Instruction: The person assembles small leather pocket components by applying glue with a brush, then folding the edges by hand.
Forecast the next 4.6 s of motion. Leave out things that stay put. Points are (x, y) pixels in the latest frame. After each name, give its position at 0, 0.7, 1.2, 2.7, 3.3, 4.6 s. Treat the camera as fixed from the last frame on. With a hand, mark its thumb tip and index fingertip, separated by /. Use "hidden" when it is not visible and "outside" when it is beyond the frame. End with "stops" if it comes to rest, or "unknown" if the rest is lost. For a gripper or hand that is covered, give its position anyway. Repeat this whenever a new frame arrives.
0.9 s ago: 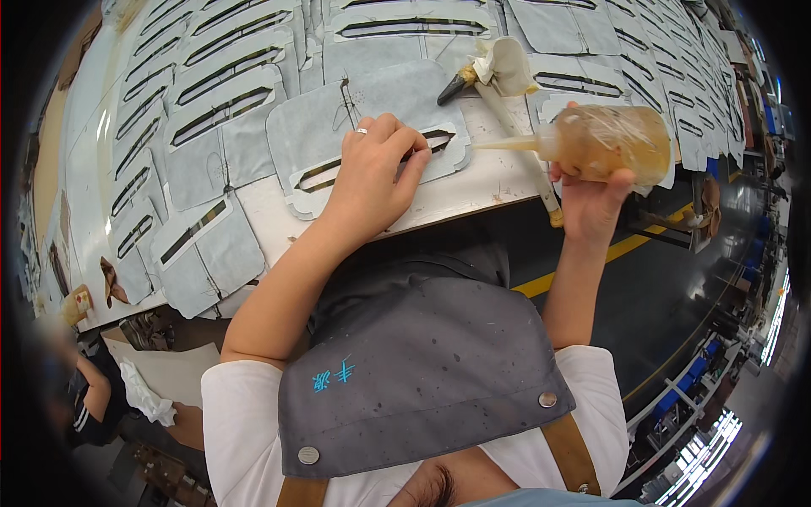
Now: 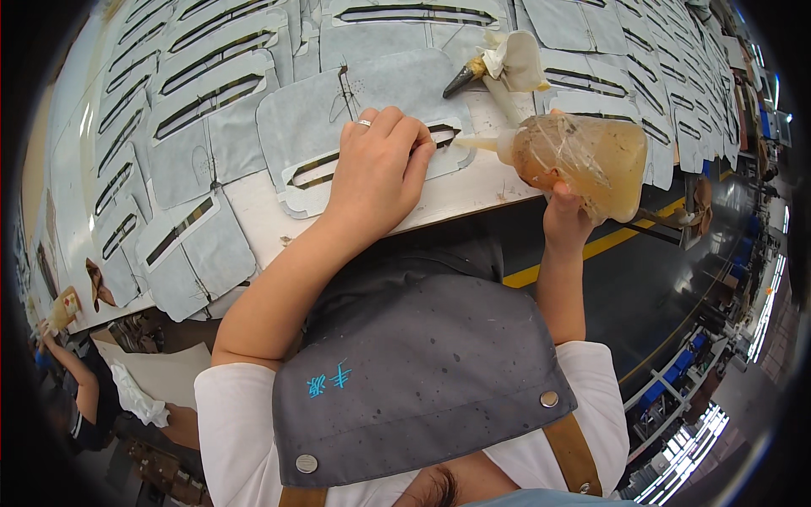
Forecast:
plastic glue squeeze bottle: (577, 158) (606, 131) (579, 139) (594, 147) (537, 134) (534, 115)
grey leather pocket panel with zipper slot: (357, 127) (358, 129) (359, 130) (342, 169) stops
left hand: (425, 151)/(419, 147) (428, 150)/(422, 149) (429, 151)/(423, 150) (385, 265)/(379, 262) (394, 144)/(388, 131) (394, 142)/(394, 130)
right hand: (537, 190)/(584, 141) (622, 164)/(602, 108) (529, 166)/(566, 125) (614, 184)/(587, 125) (494, 171)/(530, 109) (474, 157)/(526, 95)

